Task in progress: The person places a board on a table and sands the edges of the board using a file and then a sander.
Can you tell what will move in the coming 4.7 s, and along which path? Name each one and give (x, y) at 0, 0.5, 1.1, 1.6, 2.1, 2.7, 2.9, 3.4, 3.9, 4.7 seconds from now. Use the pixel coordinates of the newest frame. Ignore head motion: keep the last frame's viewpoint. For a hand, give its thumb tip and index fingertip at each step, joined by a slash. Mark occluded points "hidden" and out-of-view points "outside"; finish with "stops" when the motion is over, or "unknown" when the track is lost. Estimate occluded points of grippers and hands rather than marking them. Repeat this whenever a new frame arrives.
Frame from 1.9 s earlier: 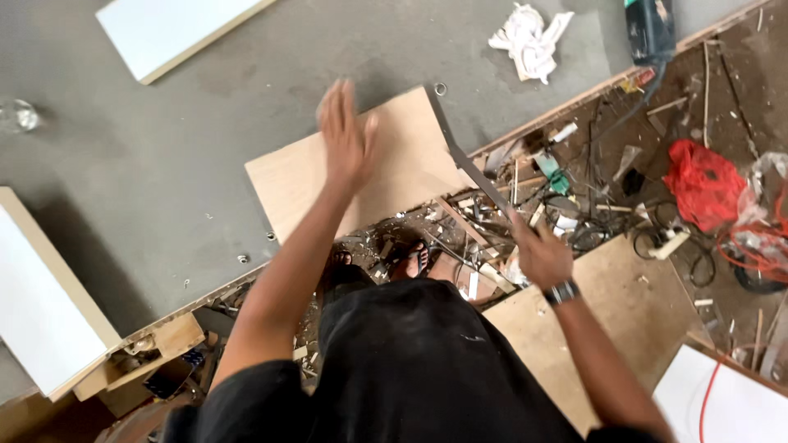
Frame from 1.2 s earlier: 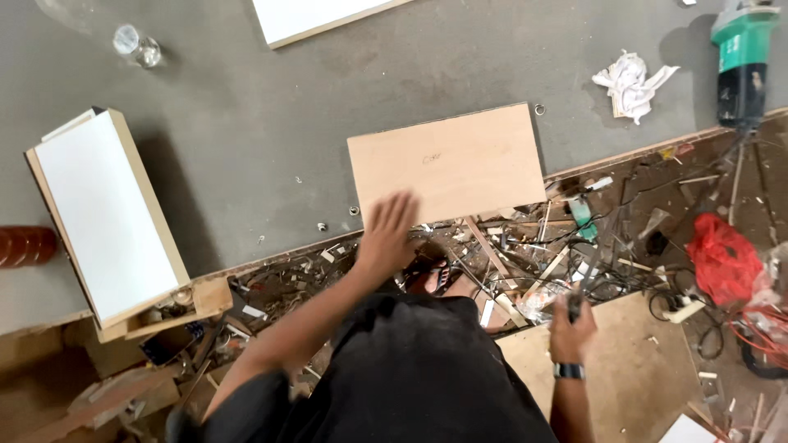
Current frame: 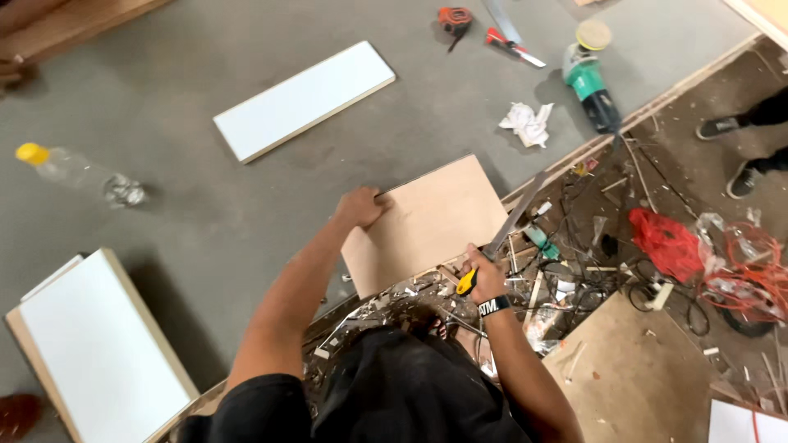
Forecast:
wide board with white and plywood faces: (422, 225) (440, 175) (410, 150) (430, 247) (268, 261) (440, 268) (419, 201) (417, 215) stops
flat file with yellow and black handle: (501, 236) (532, 192) (586, 242) (613, 254) (574, 246) (635, 260) (636, 274) (599, 275) (463, 261) (442, 255)
left hand: (389, 204)/(377, 200) (406, 198)/(396, 183) (396, 177)/(396, 160) (380, 270)/(402, 252) (260, 308)/(261, 293) (412, 296)/(415, 286) (392, 249)/(402, 219) (426, 258)/(426, 243) (414, 248)/(422, 227) (413, 241)/(435, 221)
right hand: (468, 244)/(473, 266) (504, 213)/(505, 203) (558, 260)/(559, 255) (578, 275)/(592, 279) (549, 262)/(569, 264) (596, 270)/(606, 277) (605, 285)/(603, 283) (574, 301)/(577, 297) (471, 289)/(464, 288) (454, 288)/(451, 265)

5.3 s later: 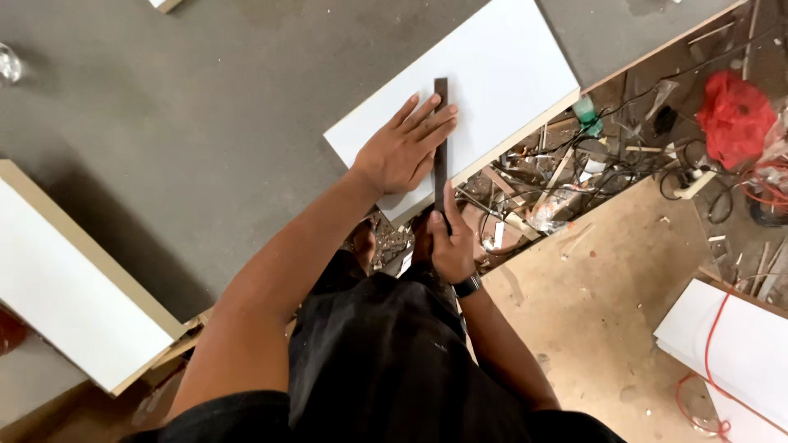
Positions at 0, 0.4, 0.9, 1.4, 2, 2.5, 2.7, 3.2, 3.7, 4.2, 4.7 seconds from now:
flat file with yellow and black handle: (441, 170) (428, 178) (418, 184) (426, 199) (414, 210) (400, 203) (402, 203) (406, 211) (480, 218) (409, 210) (390, 207)
left hand: (433, 153)/(459, 121) (439, 158)/(444, 128) (423, 166)/(439, 138) (433, 179)/(440, 159) (428, 181)/(436, 169) (419, 171)/(421, 160) (420, 173)/(427, 163) (422, 178)/(422, 172) (412, 236)/(420, 182) (415, 165)/(414, 116) (404, 158)/(406, 113)
right hand: (436, 213)/(448, 184) (430, 218)/(439, 192) (414, 226)/(427, 197) (414, 241)/(429, 216) (406, 251)/(423, 222) (395, 238)/(408, 210) (389, 241)/(408, 213) (397, 248)/(412, 220) (470, 256)/(490, 230) (411, 253)/(422, 219) (382, 246)/(399, 217)

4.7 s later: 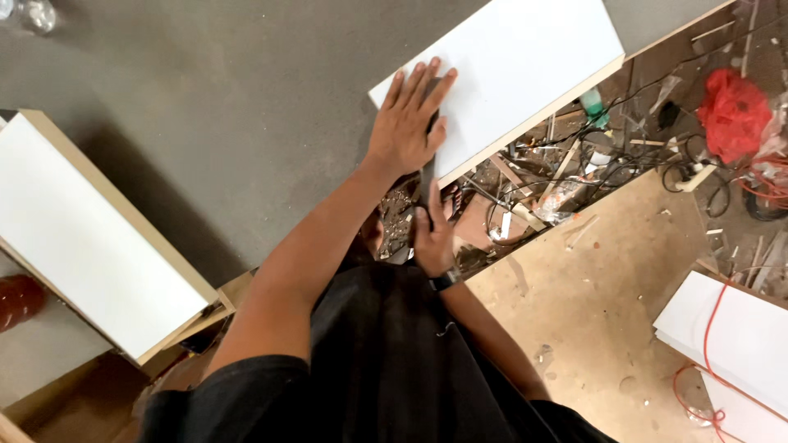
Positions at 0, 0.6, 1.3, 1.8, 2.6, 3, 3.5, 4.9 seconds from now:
flat file with yellow and black handle: (428, 170) (518, 188) (461, 190) (436, 188) (524, 224) (450, 193) (442, 184) (514, 145)
left hand: (448, 116)/(451, 70) (449, 181)/(448, 130) (415, 87)/(401, 49) (467, 78)/(438, 16) (432, 203)/(437, 189) (451, 112)/(432, 56) (442, 101)/(424, 54) (482, 8)/outside
right hand: (420, 210)/(436, 182) (500, 226)/(509, 203) (506, 223)/(489, 209) (475, 216)/(451, 197) (515, 254)/(511, 243) (454, 224)/(461, 190) (446, 219)/(454, 189) (544, 168)/(523, 144)

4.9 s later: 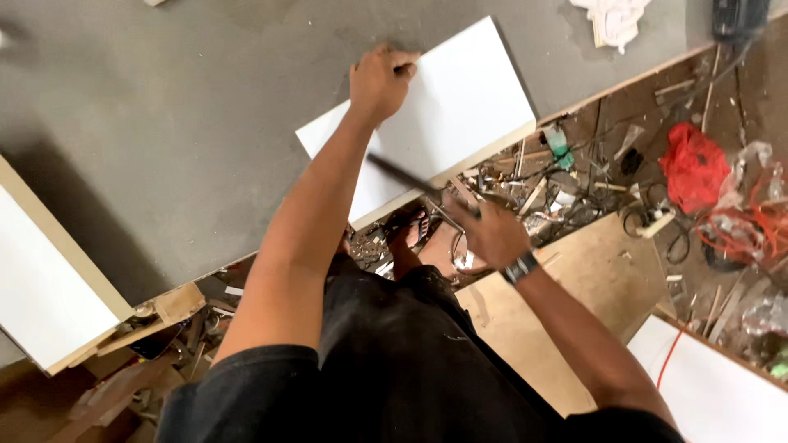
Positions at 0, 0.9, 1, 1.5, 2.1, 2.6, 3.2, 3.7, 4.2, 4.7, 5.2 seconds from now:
flat file with yellow and black handle: (431, 192) (468, 189) (463, 175) (486, 133) (492, 158) (520, 107) (570, 45) (568, 33) stops
left hand: (409, 65)/(419, 55) (430, 75)/(447, 35) (457, 86)/(449, 32) (452, 90)/(448, 34) (455, 82)/(462, 30) (449, 61)/(440, 52) (494, 104)/(453, 58) (455, 200)/(455, 162) (339, 220)/(322, 219) (330, 219)/(350, 228) (303, 215)/(323, 231)
right hand: (466, 214)/(441, 191) (503, 211)/(484, 193) (488, 196)/(477, 179) (499, 151)/(481, 125) (530, 186)/(541, 173) (546, 139)/(529, 109) (575, 86)/(580, 57) (506, 138)/(503, 115) (511, 157)/(520, 136) (512, 148)/(511, 152) (651, 66)/(646, 70)

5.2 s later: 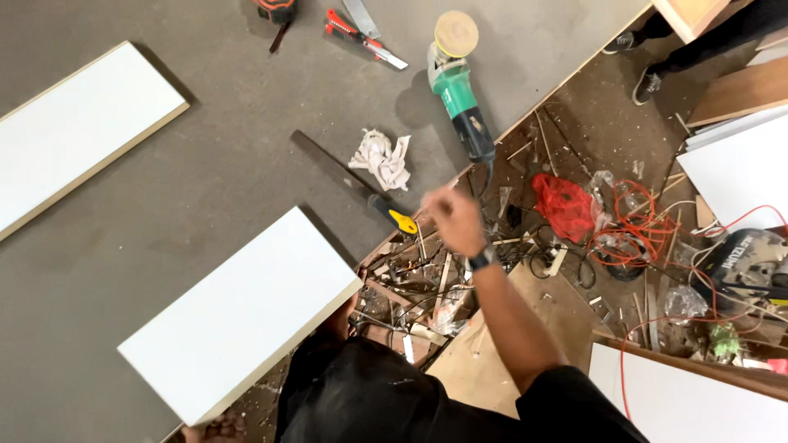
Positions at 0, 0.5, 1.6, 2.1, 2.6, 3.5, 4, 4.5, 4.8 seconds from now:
green and black disc sander: (458, 98) (455, 131) (338, 440) outside outside outside outside outside (274, 424)
left hand: (188, 398)/(215, 407) (281, 398)/(287, 402) outside/(353, 411) outside outside (215, 315)/(181, 285) (212, 317)/(181, 284) (203, 325)/(175, 290) (206, 323)/(178, 288)
right hand: (426, 200)/(425, 201) (439, 149)/(454, 143) (341, 413)/(389, 379) outside/(320, 418) outside/(293, 423) outside/(241, 442) outside/(235, 439) outside/(266, 410) (280, 440)/(301, 381)

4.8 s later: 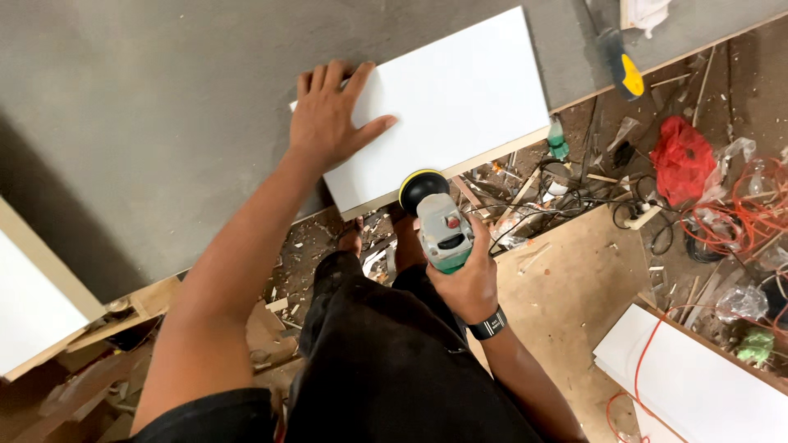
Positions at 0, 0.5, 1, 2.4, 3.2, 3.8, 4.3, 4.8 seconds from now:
green and black disc sander: (446, 242) (516, 215) (604, 194) (396, 265) (519, 210) (597, 203) (415, 266) (381, 268)
right hand: (429, 262)/(469, 214) (492, 226)/(542, 179) (568, 198)/(630, 158) (385, 289)/(414, 233) (498, 228)/(544, 177) (562, 212)/(625, 169) (404, 291)/(432, 233) (374, 292)/(398, 236)

